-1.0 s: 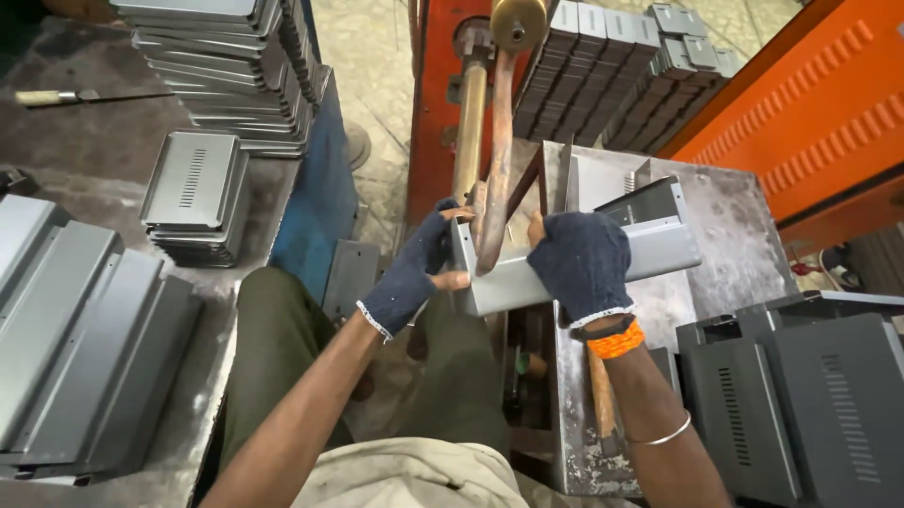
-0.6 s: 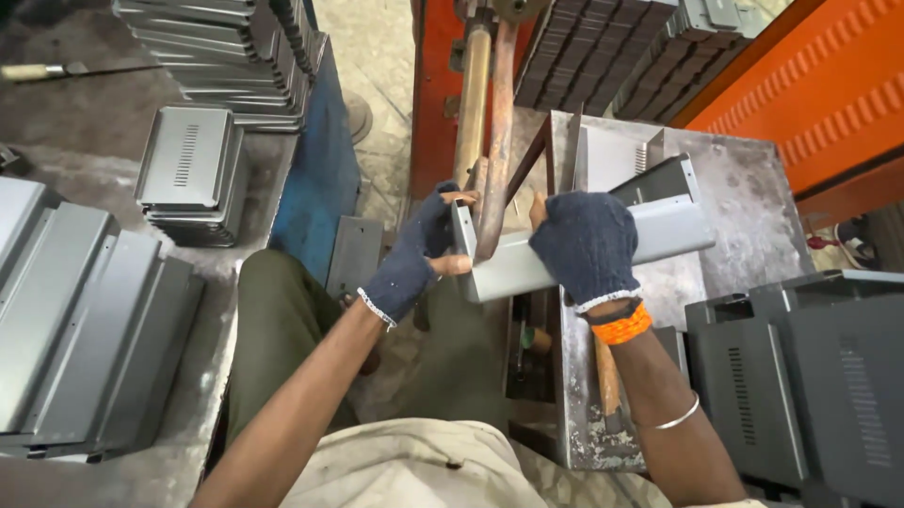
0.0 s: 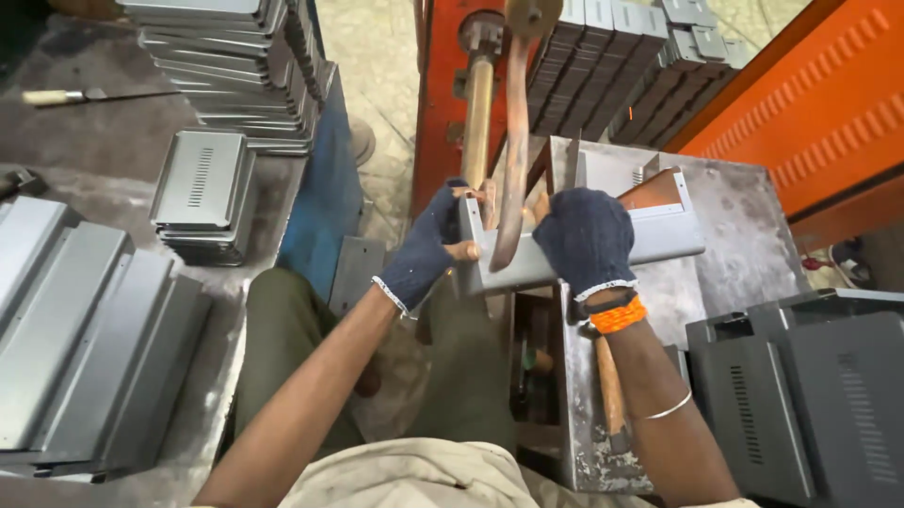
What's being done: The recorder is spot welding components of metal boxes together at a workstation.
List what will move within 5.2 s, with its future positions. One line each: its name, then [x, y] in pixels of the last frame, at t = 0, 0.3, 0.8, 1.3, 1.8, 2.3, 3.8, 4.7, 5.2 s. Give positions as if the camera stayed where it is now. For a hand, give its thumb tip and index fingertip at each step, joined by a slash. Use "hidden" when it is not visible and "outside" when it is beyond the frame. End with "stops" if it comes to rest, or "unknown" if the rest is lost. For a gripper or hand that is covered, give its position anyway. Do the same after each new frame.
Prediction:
gray vented metal box: [582, 237] [583, 244] [558, 301] [554, 330] [552, 324] [557, 317] [394, 198] [403, 195] [410, 190]
wooden-handled ball-peen hammer: [609, 378] [609, 378] [603, 409] [597, 443] [591, 478] outside [614, 386] stops
left hand: [484, 255]/[477, 194] [449, 229]/[485, 210] [370, 239]/[428, 222] [458, 305]/[462, 321] [456, 307]/[459, 337] [465, 318]/[473, 338] [456, 207]/[433, 214] [461, 210]/[447, 210] [477, 194]/[453, 191]
right hand: [550, 214]/[555, 223] [545, 216]/[556, 231] [551, 255]/[559, 287] [612, 358]/[645, 349] [582, 436]/[592, 426] [503, 452]/[532, 430] [488, 283]/[519, 222] [489, 288]/[519, 235] [525, 249]/[528, 222]

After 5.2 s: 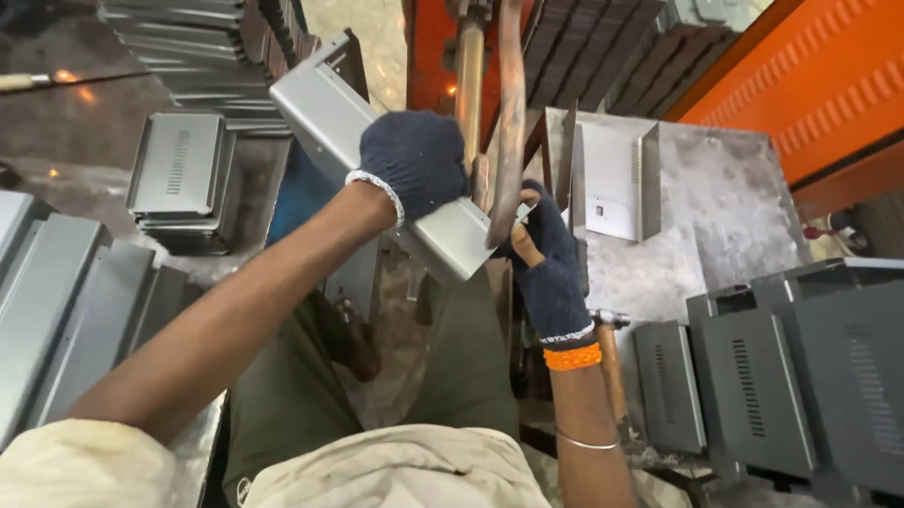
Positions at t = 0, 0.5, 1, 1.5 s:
gray vented metal box: [388, 162] [399, 152] [390, 174] [361, 323]
wooden-handled ball-peen hammer: [613, 370] [613, 370] [613, 370] [594, 363]
left hand: [463, 164]/[436, 162] [465, 170]/[447, 165] [453, 184]/[432, 185] [420, 280]/[404, 303]
right hand: [517, 223]/[519, 194] [515, 224]/[521, 197] [523, 239]/[534, 205] [592, 353]/[593, 356]

